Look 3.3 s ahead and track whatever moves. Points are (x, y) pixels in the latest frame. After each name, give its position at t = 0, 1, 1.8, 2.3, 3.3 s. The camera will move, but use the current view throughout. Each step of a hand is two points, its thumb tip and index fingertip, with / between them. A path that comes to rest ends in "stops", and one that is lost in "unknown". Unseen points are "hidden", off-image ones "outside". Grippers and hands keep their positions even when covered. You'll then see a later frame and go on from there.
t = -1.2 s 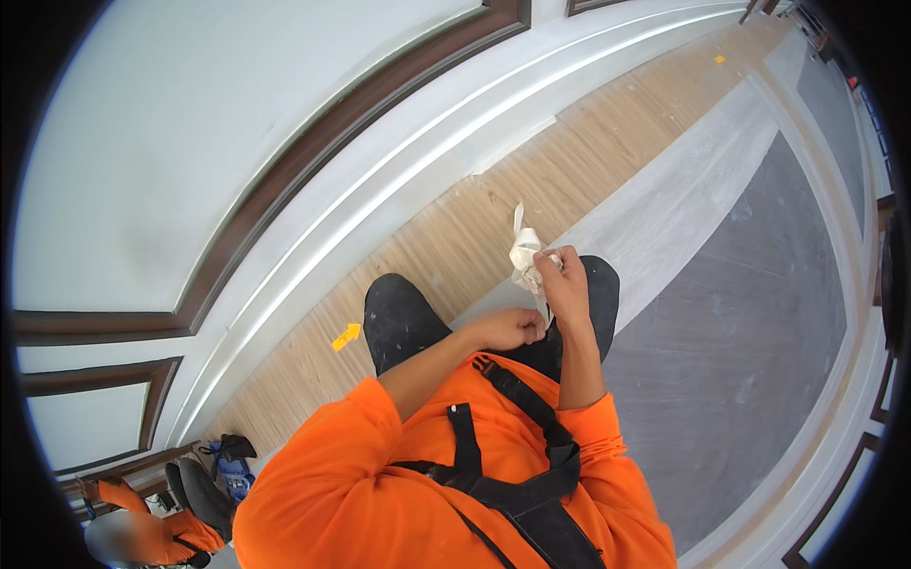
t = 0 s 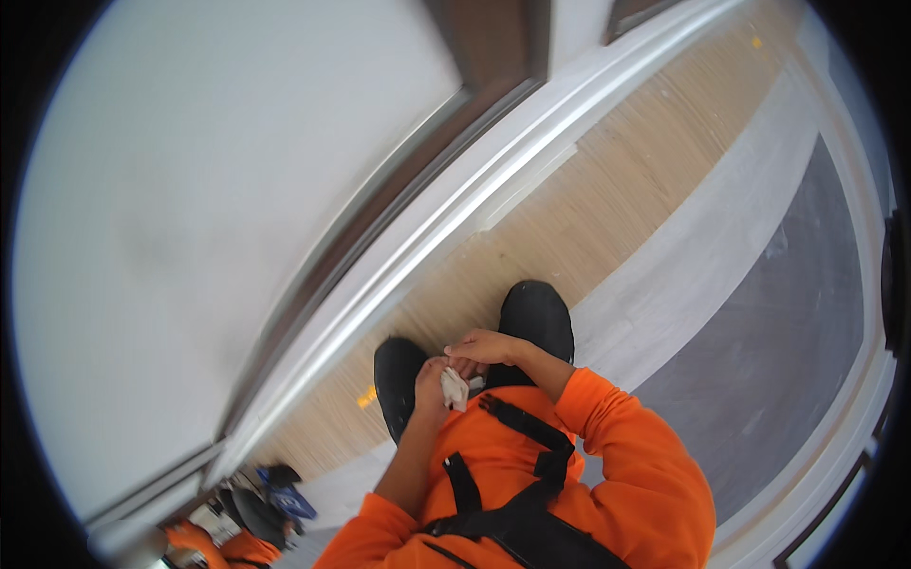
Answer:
left hand: (444, 360)/(447, 359) (450, 365)/(458, 370) (450, 368)/(459, 373) (455, 362)/(464, 369) (452, 357)/(464, 365)
right hand: (448, 352)/(452, 368) (568, 158)/(570, 151) (564, 160)/(567, 154) (571, 154)/(571, 151) (519, 242)/(519, 238)

